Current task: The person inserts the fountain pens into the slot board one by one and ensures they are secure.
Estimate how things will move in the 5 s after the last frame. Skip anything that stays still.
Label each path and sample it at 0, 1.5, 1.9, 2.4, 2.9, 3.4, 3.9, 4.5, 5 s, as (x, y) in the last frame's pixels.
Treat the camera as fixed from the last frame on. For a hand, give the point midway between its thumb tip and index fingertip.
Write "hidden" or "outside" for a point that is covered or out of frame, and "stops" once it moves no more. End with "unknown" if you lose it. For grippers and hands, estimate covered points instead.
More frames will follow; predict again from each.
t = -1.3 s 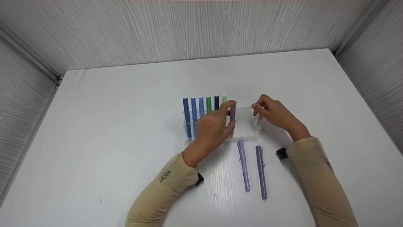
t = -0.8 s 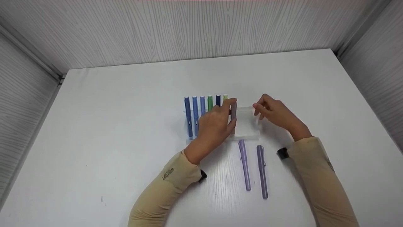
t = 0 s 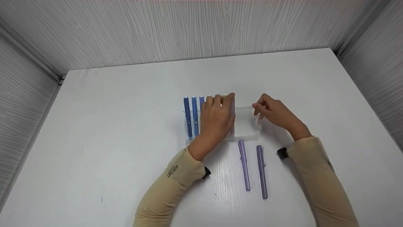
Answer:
left hand: (231, 100) (238, 130) (239, 141) (239, 148) (238, 150) (239, 150) (239, 151) (239, 149) (241, 145)

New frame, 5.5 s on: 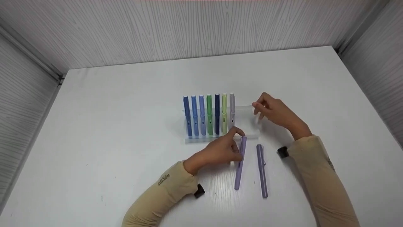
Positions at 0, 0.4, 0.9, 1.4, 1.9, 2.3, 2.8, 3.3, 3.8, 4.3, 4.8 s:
light purple fountain pen: (241, 163) (245, 155) (241, 140) (240, 129) (237, 119) (238, 116) (240, 115) stops
left hand: (241, 143) (243, 136) (239, 124) (237, 117) (235, 109) (236, 107) (239, 106) (239, 105) (240, 103) (239, 102) (239, 106)

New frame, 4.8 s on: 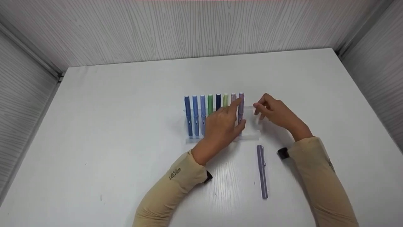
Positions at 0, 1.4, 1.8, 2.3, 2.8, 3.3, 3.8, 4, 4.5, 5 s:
dark purple fountain pen: (262, 172) (262, 172) (262, 172) (262, 172) (263, 172) (261, 171) (258, 169) (257, 166) (256, 154) (256, 138)
left hand: (240, 106) (265, 146) (266, 150) (265, 155) (263, 156) (260, 155) (261, 150) (260, 147) (260, 135) (262, 121)

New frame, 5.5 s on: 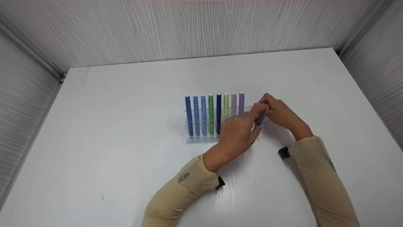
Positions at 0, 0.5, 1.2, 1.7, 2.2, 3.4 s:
dark purple fountain pen: (258, 124) (255, 118) (253, 117) (252, 116) (251, 115) (249, 113)
left hand: (260, 114) (256, 107) (253, 107) (252, 106) (250, 104) (244, 101)

